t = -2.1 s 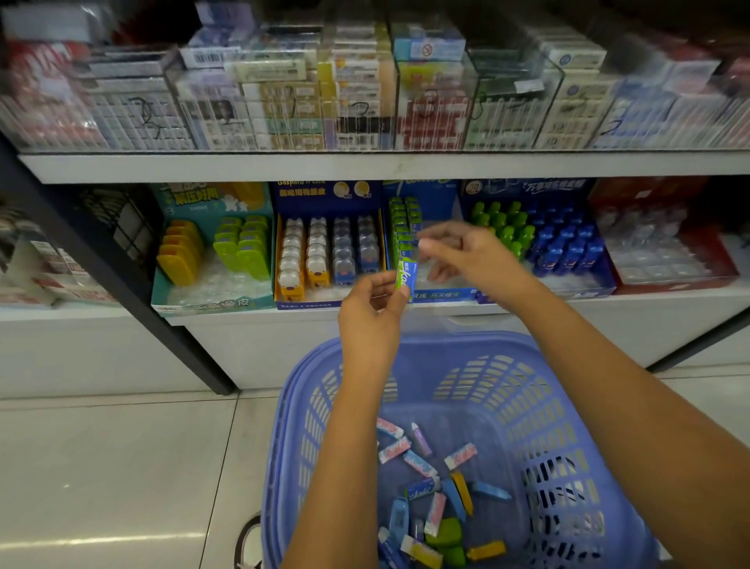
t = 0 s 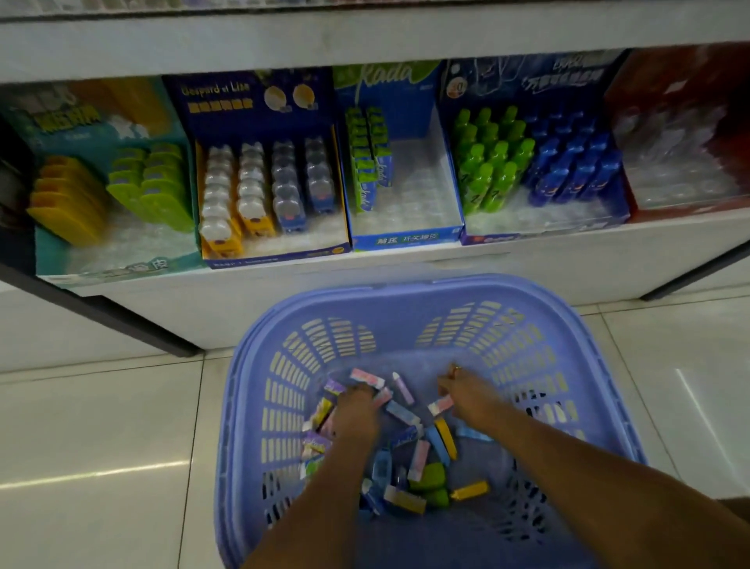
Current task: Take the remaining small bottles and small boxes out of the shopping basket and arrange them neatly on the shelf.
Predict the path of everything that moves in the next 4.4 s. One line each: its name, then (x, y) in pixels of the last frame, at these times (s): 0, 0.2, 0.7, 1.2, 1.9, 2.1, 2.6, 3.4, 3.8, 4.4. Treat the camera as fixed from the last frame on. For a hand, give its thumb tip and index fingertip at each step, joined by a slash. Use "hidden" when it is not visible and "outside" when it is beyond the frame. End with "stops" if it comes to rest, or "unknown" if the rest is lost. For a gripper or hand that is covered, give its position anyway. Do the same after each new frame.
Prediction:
pink and blue small box: (441, 405) (443, 395) (429, 335) (425, 118) (397, 123) (395, 121) (399, 116) stops
pink and blue small box: (382, 398) (383, 397) (394, 314) (386, 235) (374, 229) (370, 221) (399, 181) (400, 129) stops
left hand: (380, 398)/(374, 393) (372, 404)/(368, 393) (394, 327)/(392, 345) (385, 242)/(399, 235) (372, 233)/(377, 224) (371, 226)/(378, 212) (395, 220)/(391, 209) (417, 252)/(396, 204) (406, 247)/(402, 217) (408, 451)/(400, 454)
right hand: (449, 396)/(453, 402) (445, 395)/(456, 393) (441, 324)/(438, 330) (437, 104)/(433, 97) (396, 110)/(395, 103) (410, 102)/(412, 111) (410, 175)/(409, 156) (401, 117)/(402, 110) (415, 136)/(410, 116) (420, 423)/(434, 423)

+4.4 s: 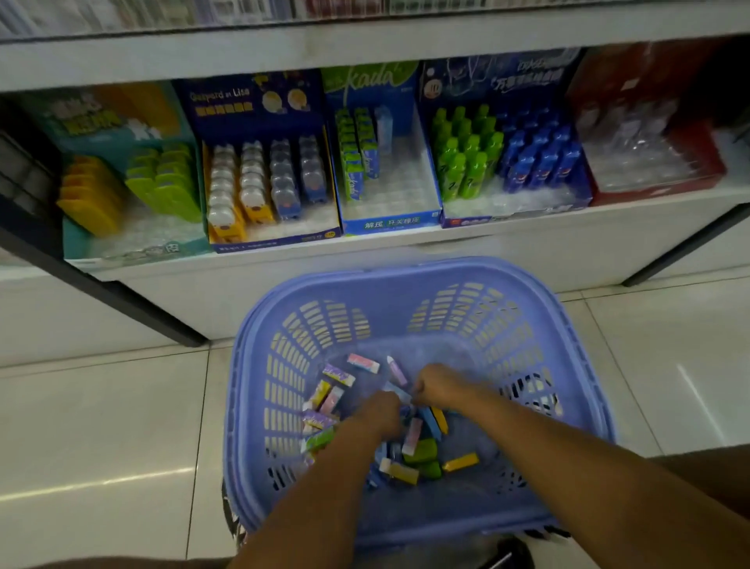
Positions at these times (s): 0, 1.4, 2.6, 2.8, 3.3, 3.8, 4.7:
pink and blue small box: (397, 393) (425, 138) (383, 131) stops
pink and blue small box: (411, 435) (381, 252) (360, 204) (384, 195) (392, 137) (389, 149) (389, 149)
left hand: (402, 427)/(393, 429) (376, 252)/(392, 258) (362, 216)/(363, 212) (382, 209)/(383, 200) (411, 242)/(387, 196) (403, 234)/(394, 204) (358, 368)/(360, 354)
right hand: (412, 401)/(426, 401) (430, 138)/(439, 123) (376, 172)/(368, 167) (393, 188)/(389, 172) (402, 122)/(403, 113) (398, 136)/(394, 115) (396, 359)/(405, 362)

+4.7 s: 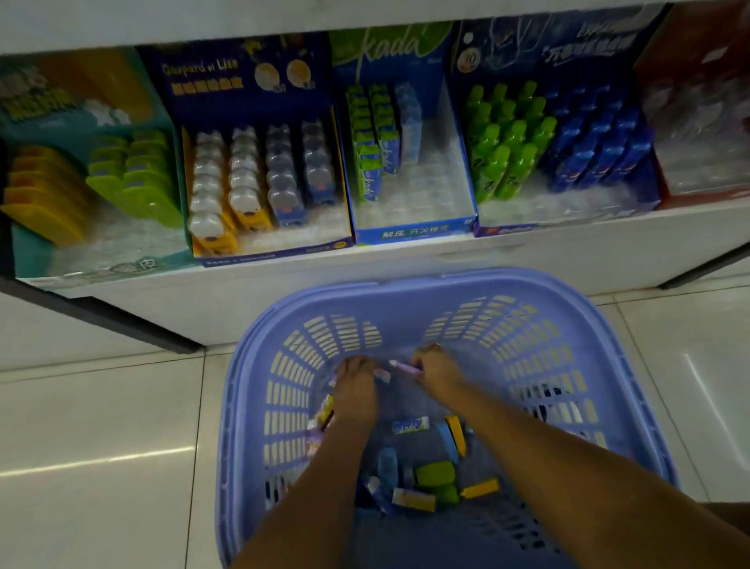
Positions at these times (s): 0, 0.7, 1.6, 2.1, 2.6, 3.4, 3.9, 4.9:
purple and yellow small box: (405, 367) (457, 318) (444, 91) (427, 94) stops
pink and blue small box: (380, 374) (416, 352) (412, 233) (407, 219) (402, 217) (441, 151) (413, 148) (416, 150)
left hand: (367, 380)/(369, 363) (422, 340)/(411, 356) (410, 227)/(422, 228) (406, 219)/(421, 217) (412, 221)/(403, 202) (441, 245)/(415, 195) (441, 244)/(413, 191) (386, 454)/(380, 428)
right hand: (409, 370)/(418, 373) (473, 309)/(457, 301) (465, 72)/(450, 89) (429, 74)/(428, 89) (439, 111)/(439, 116) (451, 154)/(458, 136) (418, 137)/(413, 122) (448, 474)/(440, 453)

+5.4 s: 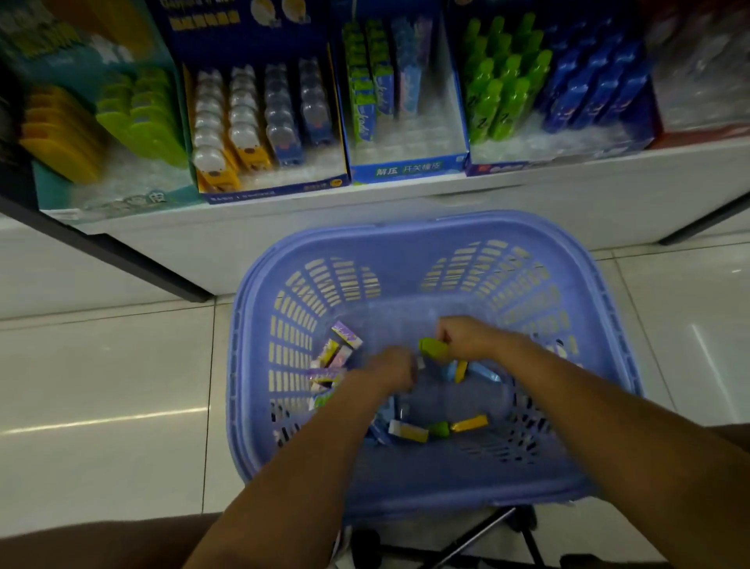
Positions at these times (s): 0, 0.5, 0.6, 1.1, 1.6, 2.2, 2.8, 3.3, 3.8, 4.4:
flat green case: (435, 348) (464, 335) (469, 328) (494, 265) (482, 156) (144, 112) (107, 130) (123, 143) (122, 144) (127, 150)
small green bottle: (438, 429) (438, 429) (442, 426) (458, 343) (358, 224) (98, 243) (116, 257) (108, 251) (69, 239) (315, 150)
left hand: (408, 379)/(409, 376) (438, 425)/(426, 409) (437, 429)/(425, 411) (454, 332)/(458, 339) (351, 193)/(380, 207) (92, 204)/(112, 205) (114, 244)/(135, 230) (115, 238)/(117, 227) (109, 222)/(83, 201) (330, 186)/(329, 157)
right hand: (435, 358)/(447, 351) (458, 337)/(473, 330) (462, 329)/(474, 321) (496, 259)/(490, 254) (498, 167)/(495, 134) (160, 102)/(127, 62) (106, 123)/(97, 96) (117, 136)/(116, 126) (118, 129)/(90, 97) (313, 128)/(299, 108)

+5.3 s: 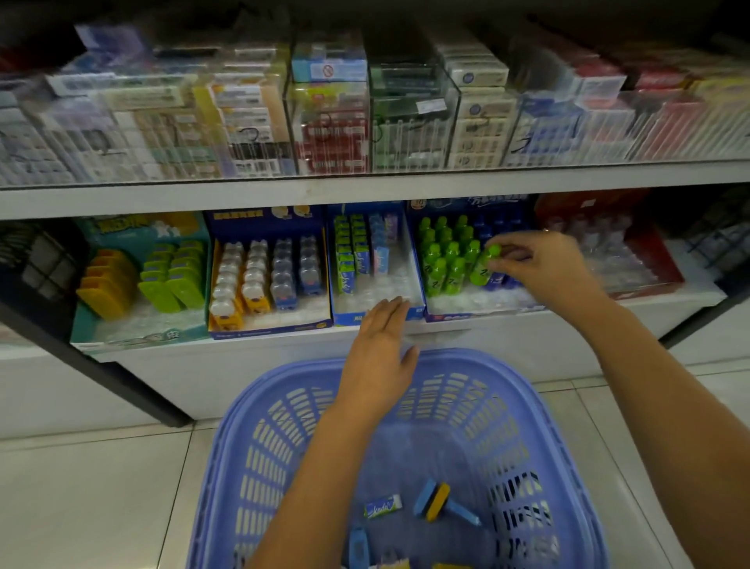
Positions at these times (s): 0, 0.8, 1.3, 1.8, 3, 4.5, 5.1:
flat yellow case: (437, 501) (437, 501) (435, 502) (446, 437) (107, 287) hidden hidden
flat yellow case: outside outside outside (454, 561) (75, 386) (51, 317) (74, 325)
left hand: (415, 340)/(406, 292) (398, 399)/(402, 389) (408, 554)/(398, 545) (444, 553)/(432, 550) (74, 398)/(94, 382) (93, 354)/(54, 335) (109, 359)/(72, 335)
right hand: (487, 263)/(487, 242) (426, 403)/(429, 385) (444, 508)/(442, 495) (443, 436)/(458, 445) (105, 291)/(104, 259) (75, 310)/(70, 294) (94, 315)/(92, 299)

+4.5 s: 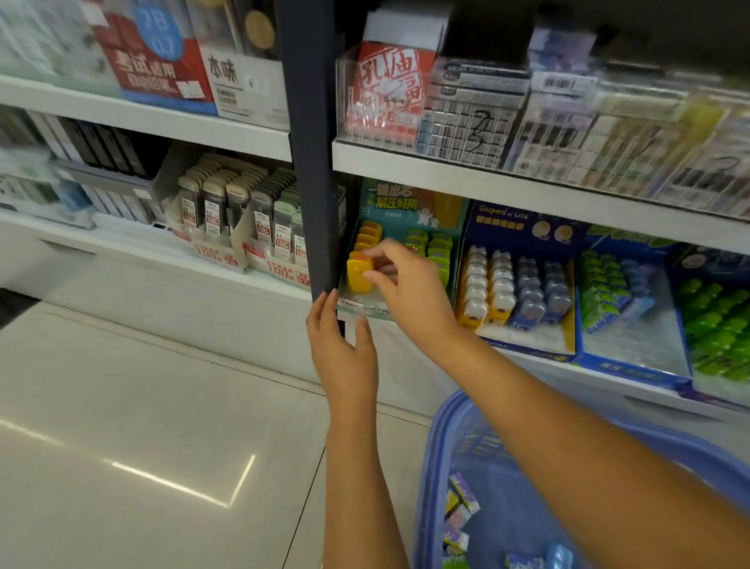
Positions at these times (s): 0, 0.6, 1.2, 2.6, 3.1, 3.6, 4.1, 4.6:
purple and yellow small box: outside outside outside (562, 537) (663, 464) (713, 294) (654, 281) (667, 286)
purple and yellow small box: hidden hidden hidden (467, 516) (553, 495) (639, 381) (631, 368) (642, 360)
left hand: (358, 314)/(331, 286) (363, 322)/(339, 290) (371, 317)/(344, 287) (455, 568)/(444, 524) (558, 487)/(558, 504) (634, 374)/(656, 383) (649, 371)/(643, 364) (656, 366)/(652, 367)
right hand: (366, 272)/(363, 256) (367, 280)/(367, 264) (369, 279)/(361, 267) (558, 533)/(574, 551) (672, 452)/(663, 445) (726, 295)/(725, 291) (659, 274)/(649, 266) (680, 280)/(668, 277)

